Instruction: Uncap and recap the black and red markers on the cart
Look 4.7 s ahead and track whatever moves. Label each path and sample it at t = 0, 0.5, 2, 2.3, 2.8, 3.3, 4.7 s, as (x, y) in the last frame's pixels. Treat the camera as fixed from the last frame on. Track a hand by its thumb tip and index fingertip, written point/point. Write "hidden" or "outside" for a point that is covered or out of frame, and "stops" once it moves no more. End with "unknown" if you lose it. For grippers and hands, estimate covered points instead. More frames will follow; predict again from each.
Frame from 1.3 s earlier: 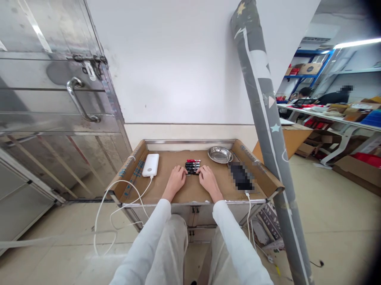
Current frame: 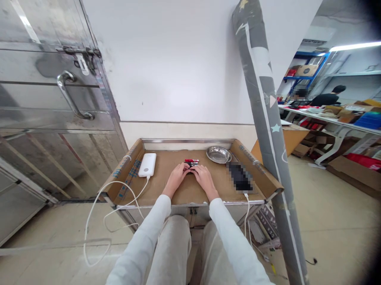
black marker: (190, 169) (189, 169) (171, 170) stops
black marker: hidden hidden (190, 170) (190, 170) (190, 170) (187, 173) (172, 166)
right hand: (193, 170)/(190, 170) (202, 167)/(200, 166) (194, 171)/(193, 172) (194, 171)/(193, 172) (193, 172)/(191, 172) (201, 169)/(199, 168) (197, 169)/(196, 169)

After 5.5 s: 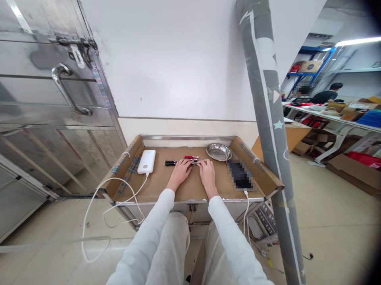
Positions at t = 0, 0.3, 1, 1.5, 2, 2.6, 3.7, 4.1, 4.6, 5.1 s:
black marker: (190, 164) (189, 167) (174, 163) stops
black marker: (190, 160) (190, 160) (190, 160) (190, 160) (190, 160) (188, 165) (180, 163) (177, 165) (187, 173) (189, 173)
left hand: (191, 168)/(194, 162) (190, 169)/(190, 168) (174, 166)/(173, 165) (177, 172)/(180, 167) (187, 169)/(189, 169) (192, 170)/(193, 166) (182, 166)/(181, 163) (178, 169)/(177, 166) (188, 173)/(188, 171) (184, 166)/(187, 166)
right hand: (200, 164)/(198, 164) (200, 166)/(198, 167) (198, 167)/(195, 161) (198, 167)/(197, 165) (192, 169)/(191, 170) (200, 165)/(200, 165) (200, 166)/(197, 164) (202, 164)/(199, 159) (204, 159)/(199, 157) (189, 166)/(186, 166)

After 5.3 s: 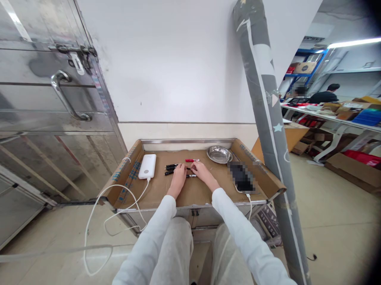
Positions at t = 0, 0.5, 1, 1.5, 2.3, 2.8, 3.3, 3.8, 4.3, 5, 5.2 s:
black marker: (190, 176) (190, 176) (190, 176) (190, 176) (190, 176) (190, 176) (190, 176) (190, 176) (187, 171) (176, 174) (175, 170)
left hand: (185, 169)/(188, 168) (189, 168)/(190, 167) (194, 170)/(195, 168) (191, 166)/(193, 163) (191, 164)/(190, 164) (191, 164)/(190, 164) (192, 164)/(191, 164) (192, 167)/(193, 166) (190, 171)/(191, 170) (179, 175)/(181, 173) (178, 172)/(179, 169)
right hand: (191, 169)/(190, 169) (195, 168)/(193, 165) (201, 162)/(199, 163) (197, 167)/(194, 162) (198, 166)/(194, 165) (199, 166)/(194, 165) (198, 167)/(194, 165) (197, 168)/(193, 166) (200, 169)/(195, 168) (211, 169)/(209, 167) (212, 170)/(207, 169)

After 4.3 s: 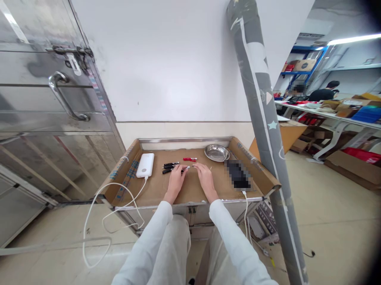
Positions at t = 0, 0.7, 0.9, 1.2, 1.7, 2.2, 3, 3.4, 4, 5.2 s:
red marker: (190, 159) (190, 159) (190, 159) (190, 159) (190, 159) (190, 159) (190, 159) (190, 160) (190, 170) (183, 170)
black marker: (184, 169) (174, 172) (172, 168) (170, 171) stops
left hand: (187, 170)/(188, 168) (176, 173)/(178, 171) (176, 171)/(176, 168) (180, 171)/(183, 168) (190, 169)/(192, 167) (186, 167)/(189, 167) (187, 167)/(190, 167) (187, 167)/(191, 163) (191, 170)/(190, 170) (182, 172)/(184, 169)
right hand: (197, 167)/(192, 166) (208, 167)/(206, 166) (209, 168)/(205, 167) (201, 168)/(196, 168) (197, 163)/(193, 160) (195, 165)/(193, 166) (194, 168)/(190, 170) (194, 168)/(192, 169) (202, 166)/(199, 166) (195, 173)/(189, 166)

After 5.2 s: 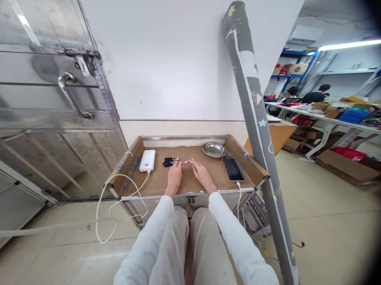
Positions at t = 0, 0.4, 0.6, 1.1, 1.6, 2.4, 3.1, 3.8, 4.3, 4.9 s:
red marker: (183, 164) (182, 165) (174, 161) (171, 166) (171, 166) (183, 167) (185, 153) stops
black marker: (170, 165) (170, 165) (170, 165) (170, 165) (170, 165) (170, 165) (170, 165) (170, 165) (170, 165) (182, 167)
left hand: (182, 166)/(183, 164) (184, 166)/(185, 164) (178, 164)/(179, 161) (181, 168)/(185, 166) (184, 170)/(187, 171) (184, 168)/(185, 166) (182, 149)/(184, 147) (186, 163)/(189, 162) (185, 157)/(185, 156) (183, 168)/(182, 168)
right hand: (194, 167)/(188, 161) (192, 171)/(186, 157) (193, 169)/(191, 155) (194, 168)/(191, 163) (194, 168)/(191, 163) (186, 159)/(184, 160) (192, 157)/(189, 155) (193, 165)/(191, 164) (194, 158)/(192, 157) (190, 161)/(188, 162)

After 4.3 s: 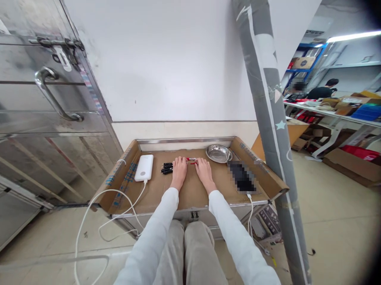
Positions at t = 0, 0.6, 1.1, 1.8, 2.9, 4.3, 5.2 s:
black marker: (168, 173) (184, 176) (195, 164) (188, 172) (190, 165) stops
left hand: (186, 164)/(187, 162) (184, 177)/(183, 176) (197, 163)/(195, 158) (186, 174)/(187, 172) (186, 176)/(190, 175) (185, 167)/(185, 168) (170, 173)/(169, 171)
right hand: (197, 164)/(195, 163) (193, 169)/(190, 169) (200, 166)/(197, 167) (202, 164)/(199, 162) (191, 180)/(190, 177) (198, 173)/(194, 174) (195, 172)/(189, 170)

